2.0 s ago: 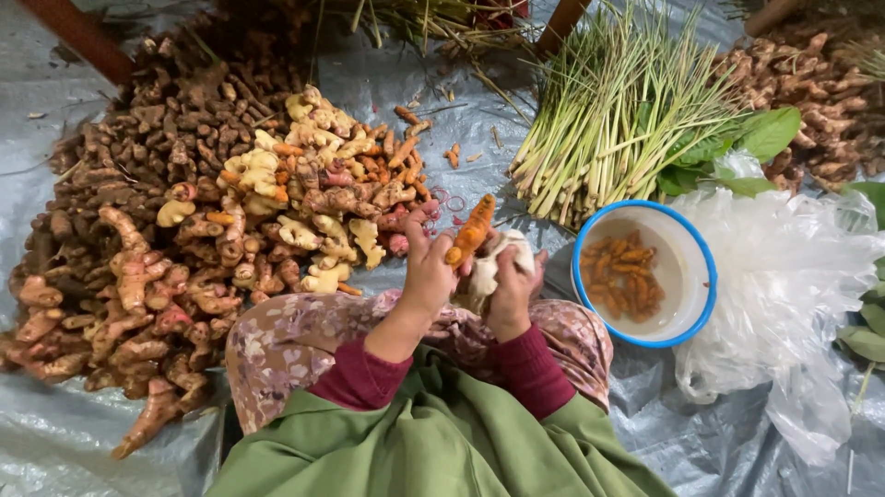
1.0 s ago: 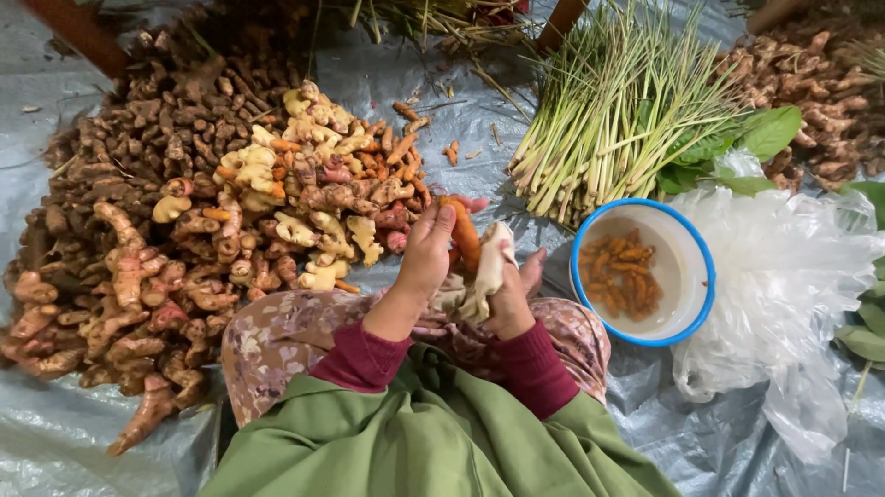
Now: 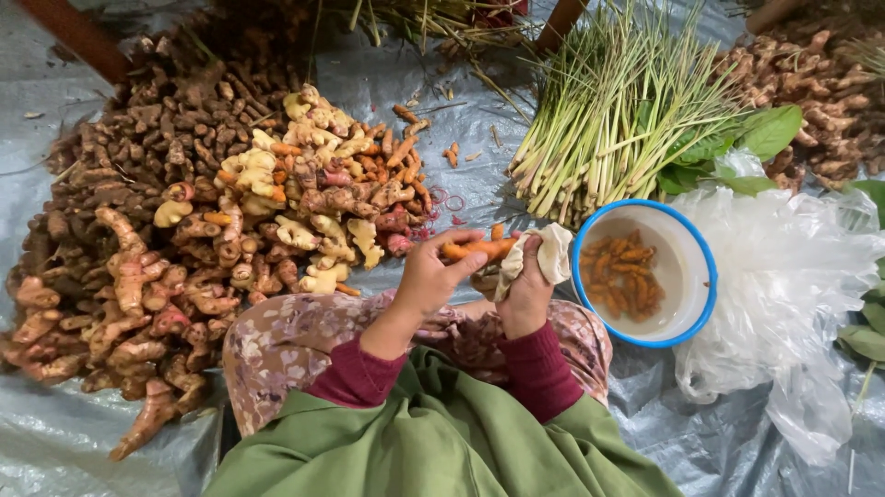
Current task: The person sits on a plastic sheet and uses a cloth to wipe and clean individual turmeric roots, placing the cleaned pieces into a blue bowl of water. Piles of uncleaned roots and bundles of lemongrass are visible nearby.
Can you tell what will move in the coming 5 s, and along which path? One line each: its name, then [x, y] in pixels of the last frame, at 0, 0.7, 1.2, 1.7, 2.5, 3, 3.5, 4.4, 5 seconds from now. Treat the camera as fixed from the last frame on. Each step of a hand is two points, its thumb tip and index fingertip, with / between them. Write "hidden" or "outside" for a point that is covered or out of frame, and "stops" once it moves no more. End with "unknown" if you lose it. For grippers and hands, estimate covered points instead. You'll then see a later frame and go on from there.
off-white cloth: [539, 255] [503, 248] [529, 256] [497, 272] [486, 296] [498, 254] [498, 260] [482, 259] [498, 242]
large orange turmeric root: [480, 250] [481, 251] [482, 251] [481, 241] [480, 252] [483, 239] [467, 244] [466, 279] [473, 258]
left hand: [492, 260]/[483, 237] [486, 266]/[494, 262] [461, 251]/[479, 225] [467, 240]/[473, 238] [471, 260]/[476, 244] [472, 251]/[477, 232] [447, 251]/[453, 242] [469, 255]/[476, 260] [466, 249]/[482, 268]
right hand: [544, 231]/[523, 229] [507, 241]/[517, 216] [558, 228]/[523, 216] [514, 238]/[540, 234] [493, 252]/[477, 254] [490, 241]/[516, 234] [513, 238]/[504, 242] [490, 250]/[483, 241] [516, 240]/[501, 214]

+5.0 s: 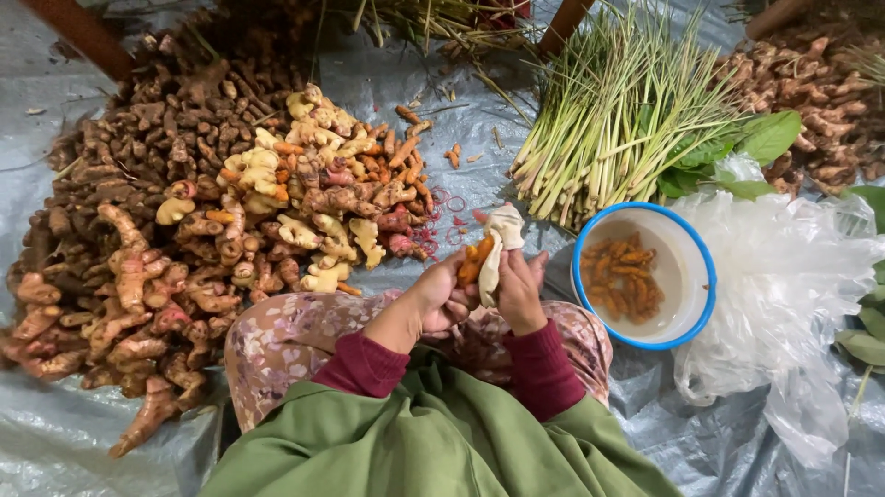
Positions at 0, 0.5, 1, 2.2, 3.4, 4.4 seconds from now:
off-white cloth: [499, 244] [514, 256] [489, 252] [518, 242] [521, 238] [507, 252]
large orange turmeric root: [474, 260] [486, 262] [477, 252] [483, 274] [484, 266] [489, 273]
left hand: [467, 251]/[483, 270] [466, 249]/[468, 235] [462, 243]/[487, 242] [501, 293]/[498, 257] [492, 275]/[490, 254] [483, 273]/[491, 293]
right hand: [517, 243]/[503, 217] [537, 237]/[514, 232] [491, 249]/[487, 229] [516, 235]/[518, 233] [518, 245]/[510, 240] [517, 248]/[506, 247]

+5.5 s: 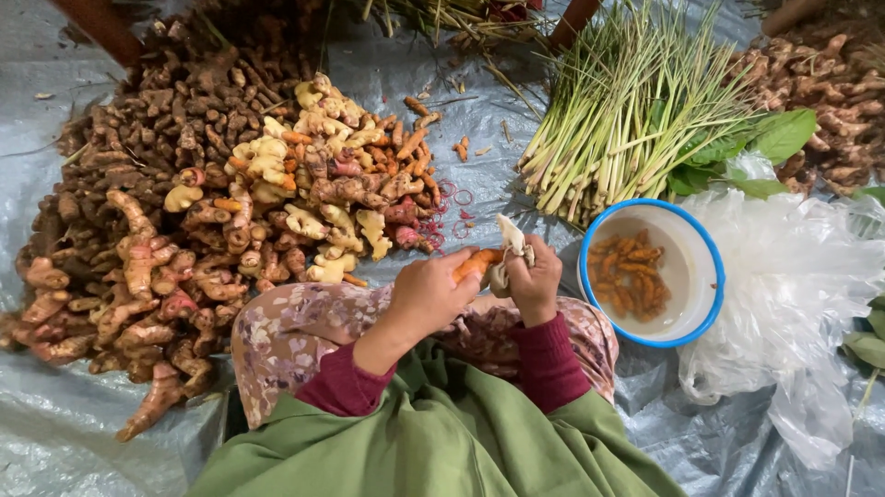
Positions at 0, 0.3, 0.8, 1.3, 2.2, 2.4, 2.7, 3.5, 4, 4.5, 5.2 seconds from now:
off-white cloth: [510, 248] [515, 240] [495, 253] [486, 246] [470, 283] [469, 310] [475, 277] [501, 251] [514, 244] [480, 257] [519, 234]
large orange turmeric root: [477, 264] [484, 255] [488, 245] [465, 242] [457, 257] [457, 256] [468, 232] [478, 283] [458, 254] [461, 290] [481, 283]
left hand: [478, 277]/[478, 250] [473, 258]/[476, 239] [484, 251]/[461, 211] [480, 245]/[479, 211] [434, 211]/[450, 238] [429, 205]/[458, 237] [450, 215]/[466, 223] [486, 253]/[483, 279] [453, 221]/[468, 253] [474, 235]/[489, 264] [482, 256]/[489, 271]
right hand: [513, 254]/[511, 248] [531, 239]/[516, 235] [506, 229]/[469, 218] [452, 253]/[461, 253] [481, 251]/[466, 261] [477, 258]/[460, 259] [473, 261]/[471, 250] [487, 249]/[491, 241] [510, 239]/[513, 225] [468, 261]/[476, 260] [518, 228]/[509, 227]

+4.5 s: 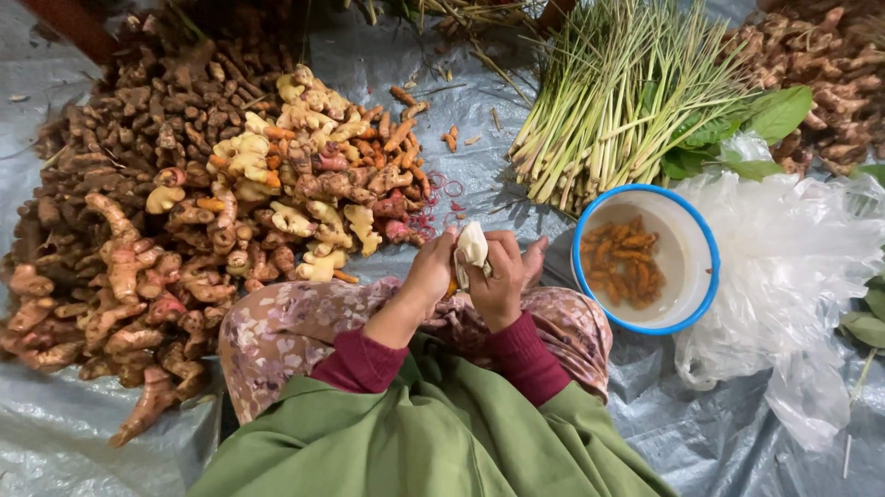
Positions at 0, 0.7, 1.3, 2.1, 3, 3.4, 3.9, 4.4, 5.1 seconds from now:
off-white cloth: [470, 250] [510, 225] [485, 242] [482, 254] [487, 254] [463, 260] [468, 230] [529, 238] [488, 255]
large orange turmeric root: [452, 283] [474, 276] [468, 285] [456, 225] [418, 216] [456, 293] [459, 288] [457, 241] [464, 232]
left hand: [463, 227]/[480, 256] [473, 248]/[481, 263] [495, 289]/[472, 270] [463, 233]/[467, 243] [379, 196]/[400, 164] [438, 240]/[446, 221] [458, 232]/[452, 219] [479, 258]/[464, 222] [458, 224]/[453, 195]
right hand: [458, 254]/[466, 253] [509, 219]/[500, 218] [497, 226]/[478, 237] [465, 260]/[477, 272] [500, 251]/[484, 246] [468, 251]/[466, 259] [464, 242]/[462, 243] [585, 224]/[559, 216] [498, 215]/[526, 217]

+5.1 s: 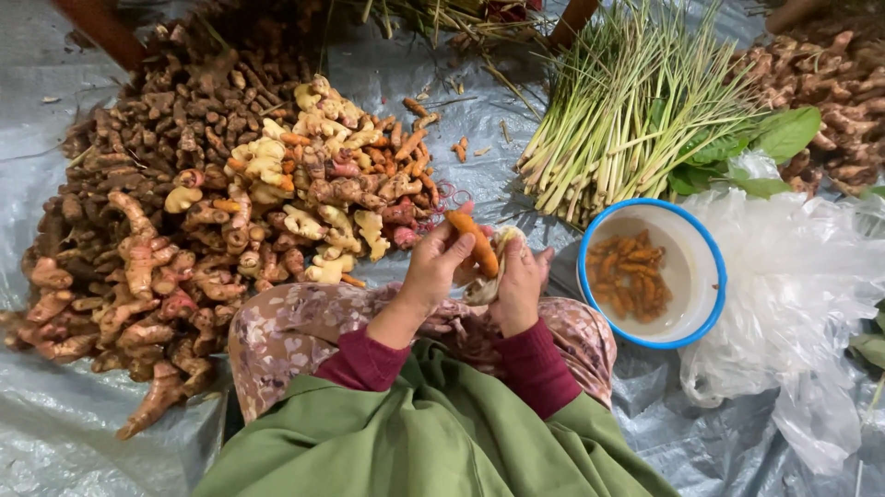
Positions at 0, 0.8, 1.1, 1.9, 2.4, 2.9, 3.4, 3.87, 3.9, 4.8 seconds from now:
off-white cloth: [498, 265] [493, 240] [514, 242] [470, 276] [444, 296] [448, 242] [472, 259] [490, 295] [492, 297] [500, 277]
large orange turmeric root: [474, 242] [478, 259] [479, 265] [459, 240] [445, 240] [481, 207] stops
left hand: [470, 233]/[465, 205] [487, 255]/[484, 275] [478, 241]/[484, 231] [474, 240]/[478, 244] [437, 216]/[455, 246] [411, 223]/[420, 223] [482, 236]/[487, 245] [493, 277]/[498, 283] [495, 278]/[500, 284] [499, 264]/[500, 251]
right hand: [509, 226]/[536, 228] [496, 249]/[488, 239] [507, 232]/[489, 226] [468, 253]/[461, 252] [440, 269]/[441, 258] [452, 224]/[452, 221] [486, 231]/[478, 228] [551, 294]/[548, 272] [567, 292]/[562, 274] [663, 269]/[679, 262]

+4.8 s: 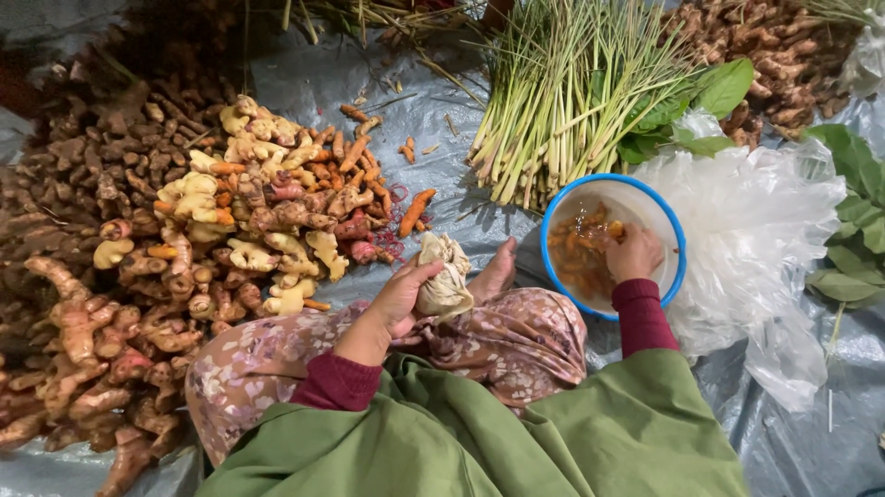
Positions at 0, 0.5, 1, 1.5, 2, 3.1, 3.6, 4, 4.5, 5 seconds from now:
off-white cloth: [442, 277] [442, 272] [454, 270] [413, 252] [420, 222] [452, 260] [446, 276] [446, 272] [442, 311] [437, 279]
small knobbly turmeric root: [614, 231] [619, 248] [536, 245] [424, 231] hidden [442, 263] [437, 257] [439, 259] [440, 290] hidden
left hand: [437, 265]/[439, 251] [440, 266]/[433, 250] [456, 255]/[468, 245] [415, 231]/[439, 234] [425, 245]/[424, 241] [431, 266]/[432, 248] [426, 278]/[440, 267] [427, 244]/[420, 234] [436, 267]/[421, 273] [421, 256]/[407, 267]
right hand: [607, 240]/[622, 230] [605, 252]/[630, 243] [535, 254]/[547, 219] [434, 263]/[450, 224] [436, 248]/[420, 222] [461, 225]/[453, 231] [456, 245]/[446, 251] [448, 243]/[444, 241] [447, 258]/[444, 269] [436, 254]/[432, 257]

